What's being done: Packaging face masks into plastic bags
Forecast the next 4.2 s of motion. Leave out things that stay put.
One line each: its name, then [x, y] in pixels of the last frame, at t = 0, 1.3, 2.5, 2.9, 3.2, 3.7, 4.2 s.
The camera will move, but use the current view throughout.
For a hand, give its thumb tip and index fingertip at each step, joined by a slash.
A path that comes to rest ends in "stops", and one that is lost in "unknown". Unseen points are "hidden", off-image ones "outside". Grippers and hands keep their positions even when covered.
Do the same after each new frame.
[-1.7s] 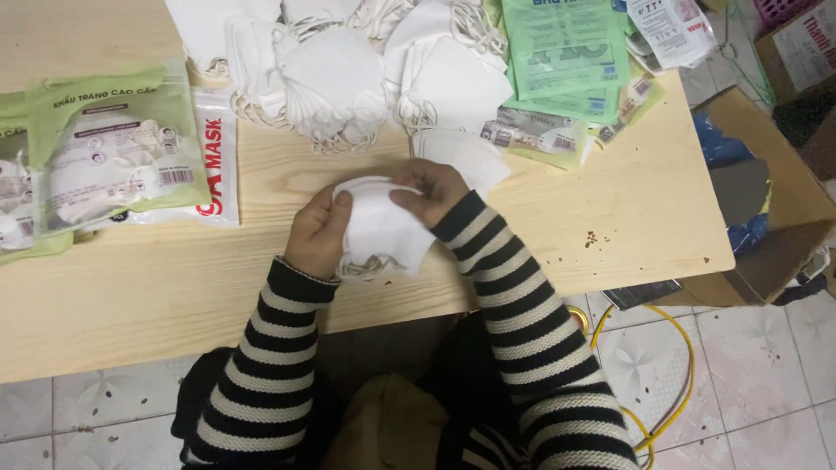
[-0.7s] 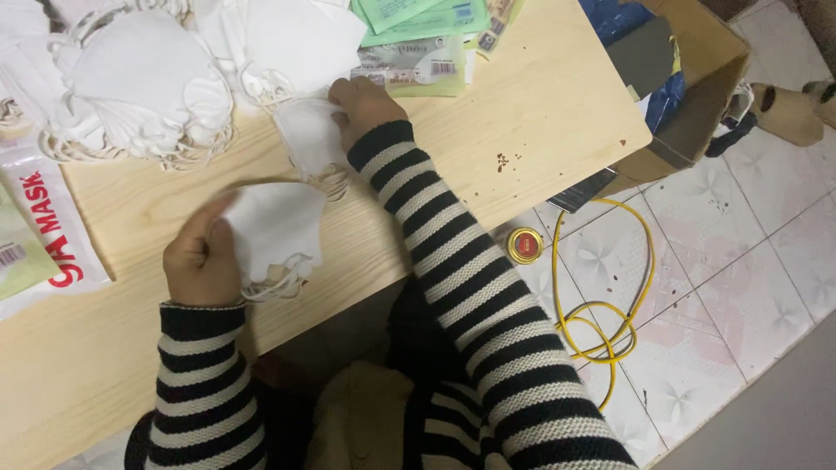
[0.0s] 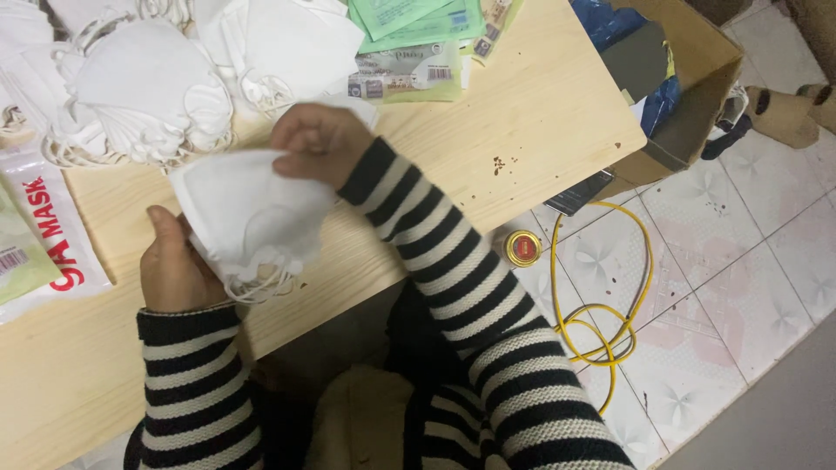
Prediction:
stack of white face masks: [248, 248] [245, 226] [239, 242] [251, 235] [249, 232] stops
white face mask: hidden [332, 119] [266, 139] [254, 219] hidden hidden hidden
white face mask: hidden hidden hidden [314, 127] [314, 127] [314, 127] [297, 138]
left hand: [154, 208]/[211, 207] [189, 216]/[210, 232] [185, 216]/[208, 209] [184, 211]/[204, 197] [193, 210]/[205, 200] stops
right hand: [274, 164]/[281, 152] [271, 156]/[277, 161] [295, 106]/[303, 102] [257, 188]/[259, 169] [257, 164]/[261, 156] [326, 141]/[338, 96] [330, 114]/[326, 99]

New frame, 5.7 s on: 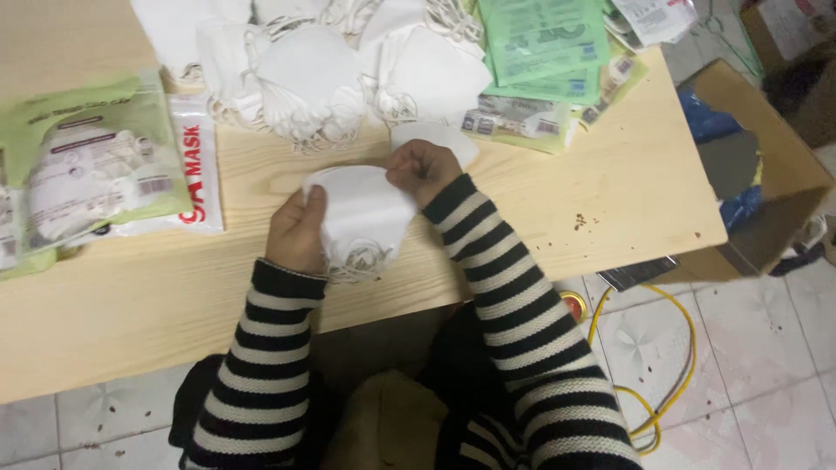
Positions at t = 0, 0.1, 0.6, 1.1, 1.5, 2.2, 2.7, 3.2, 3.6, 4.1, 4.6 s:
stack of white face masks: [358, 218] [357, 214] [353, 221] [354, 220] [356, 223] [358, 233] [341, 228] [378, 221] stops
stack of folded white face masks: hidden hidden hidden [420, 150] [430, 129] [304, 182] [39, 187] [20, 199] [27, 202] [41, 199] [167, 194]
thick bunch of white face masks: [307, 81] [307, 81] [307, 81] [307, 81] [307, 81] [307, 81] [307, 81] [307, 81] [292, 91] [373, 65] [437, 114]
left hand: [318, 182]/[335, 183] [312, 185]/[328, 186] [325, 182]/[337, 187] [323, 197]/[326, 186] [325, 208]/[329, 177] [263, 190]/[254, 168] outside outside outside outside [105, 198]/[111, 182]
right hand: [390, 173]/[391, 164] [397, 159]/[398, 152] [376, 176]/[378, 170] [435, 157]/[453, 134] [452, 124]/[454, 123] [384, 166]/[386, 152] [340, 234]/[349, 174] [371, 130]/[376, 106] [258, 123]/[283, 37] [359, 75]/[379, 30] [439, 129]/[476, 77]

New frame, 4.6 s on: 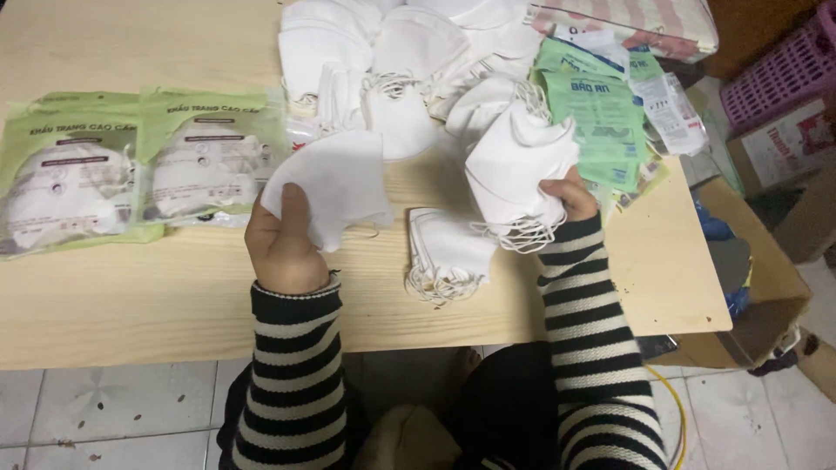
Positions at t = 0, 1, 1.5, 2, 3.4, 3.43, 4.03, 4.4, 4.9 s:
stack of white face masks: [448, 251] [448, 251] hidden hidden [431, 270] [438, 266] hidden hidden hidden
stack of folded white face masks: [333, 187] [398, 208] [416, 230] [436, 247] [377, 193] [377, 192] [408, 211] [411, 213] [444, 251]
thick bunch of white face masks: [520, 170] [499, 165] [519, 180] stops
left hand: [289, 180]/[296, 168] [372, 197]/[381, 186] [394, 204]/[410, 217] [408, 203]/[421, 225] [359, 182]/[359, 187] [358, 181]/[360, 189] [391, 195]/[394, 187] [398, 198]/[398, 185] [436, 214]/[443, 205]
right hand: [529, 181]/[562, 147] [504, 196]/[507, 174] [477, 206]/[472, 201] [457, 210]/[455, 208] [435, 257]/[419, 214] [439, 259]/[419, 216] [481, 193]/[499, 168] [500, 181]/[502, 172] [447, 220]/[445, 214]

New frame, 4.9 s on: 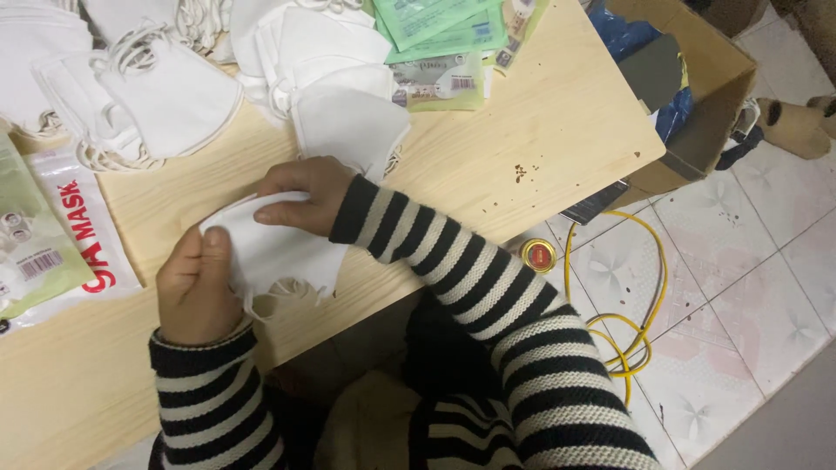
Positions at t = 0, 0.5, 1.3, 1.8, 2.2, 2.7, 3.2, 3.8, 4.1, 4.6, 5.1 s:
stack of folded white face masks: [274, 251] [279, 242] [235, 236] [282, 245] [277, 234] [272, 235] [267, 237] [265, 237] [261, 236] [270, 250] [280, 251]
white face mask: hidden hidden [308, 183] [286, 239] hidden hidden hidden hidden hidden hidden hidden
white face mask: hidden hidden hidden hidden hidden [322, 133] [322, 137] [323, 136] [312, 124] [276, 245] [284, 247]
left hand: [219, 225]/[234, 203] [235, 221]/[246, 206] [195, 222]/[204, 204] [231, 218]/[249, 211] [224, 217]/[235, 203] [219, 219]/[230, 206] [214, 220]/[222, 203] [212, 218]/[221, 203] [208, 220]/[209, 197] [230, 213]/[244, 199] [235, 215]/[247, 208]
right hand: [259, 215]/[258, 205] [316, 128]/[313, 115] [307, 167]/[312, 147] [265, 225]/[269, 197] [301, 146]/[313, 119] [330, 139]/[343, 94] [345, 110]/[349, 112] [351, 99]/[353, 105] [331, 92]/[330, 82] [256, 209]/[259, 204] [254, 197]/[264, 196]

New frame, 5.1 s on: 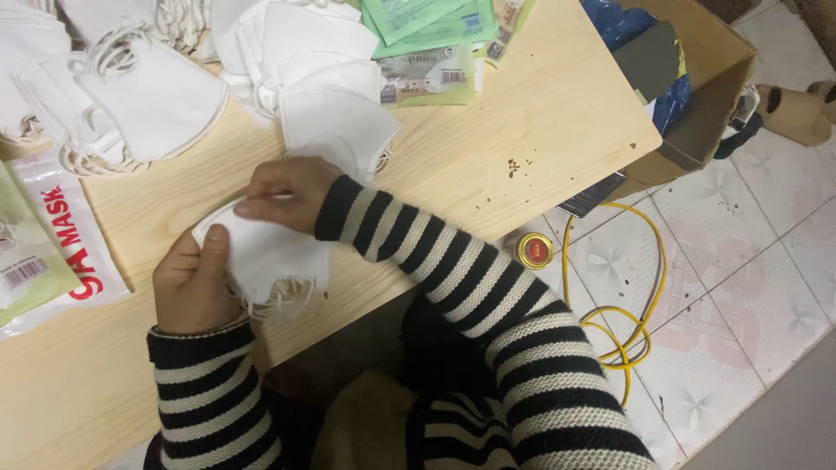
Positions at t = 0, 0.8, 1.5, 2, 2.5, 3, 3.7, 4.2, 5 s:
stack of folded white face masks: [268, 255] [257, 241] [263, 246] [265, 243] [270, 245] [252, 250] [260, 239] [260, 236] [268, 243]
white face mask: [337, 128] [304, 130] [254, 245] hidden hidden hidden hidden hidden hidden
white face mask: hidden hidden [307, 131] [307, 131] [308, 131] [251, 228] hidden hidden hidden
white face mask: hidden hidden hidden hidden hidden [326, 132] [326, 132] [310, 133] [200, 263]
left hand: [219, 221]/[233, 213] [206, 227]/[212, 208] [194, 220]/[218, 211] [218, 225]/[218, 202] [222, 238]/[232, 217] [174, 222]/[212, 216] [220, 223]/[226, 216] [208, 225]/[207, 221] [209, 219]/[236, 220]
right hand: [240, 201]/[251, 199] [326, 117]/[325, 105] [241, 228]/[253, 214] [331, 130]/[343, 88] [336, 123]/[336, 94] [262, 204]/[265, 179] [329, 134]/[346, 96] [329, 119]/[331, 109] [258, 204]/[268, 202]

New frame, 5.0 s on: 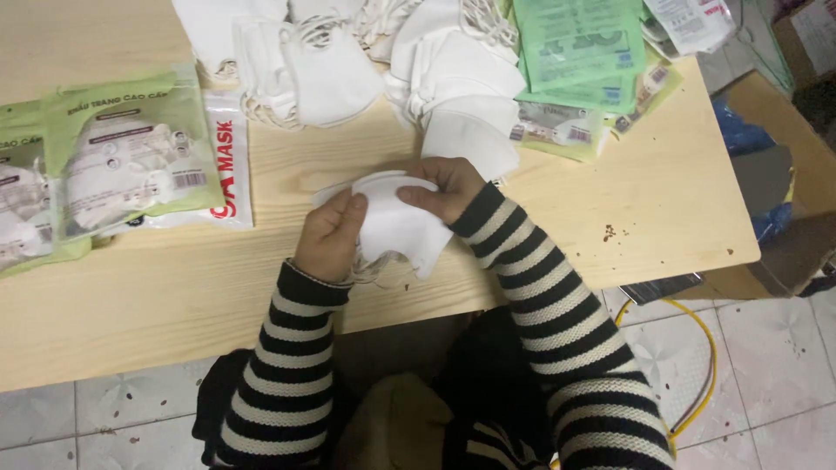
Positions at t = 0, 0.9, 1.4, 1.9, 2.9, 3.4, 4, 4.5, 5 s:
stack of folded white face masks: [395, 225] [378, 214] [375, 214] [376, 216] [394, 225] [386, 216] [383, 215] [385, 224] [389, 231]
white face mask: hidden [452, 149] [452, 148] [452, 151] [399, 221] hidden hidden hidden hidden
white face mask: hidden hidden hidden hidden hidden [448, 144] [448, 147] [403, 205] [392, 229]
left hand: [363, 188]/[382, 196] [337, 184]/[353, 179] [333, 184]/[350, 181] [333, 186]/[350, 183] [366, 194]/[382, 192] [352, 191]/[363, 188] [350, 191]/[360, 182] [351, 191]/[358, 194] [367, 194]/[379, 193]
right hand: [396, 189]/[402, 190] [476, 148]/[487, 125] [488, 142]/[489, 136] [481, 149]/[486, 137] [404, 184]/[412, 178] [460, 155]/[484, 126] [473, 138]/[476, 130] [423, 164]/[425, 167] [393, 177]/[395, 174]

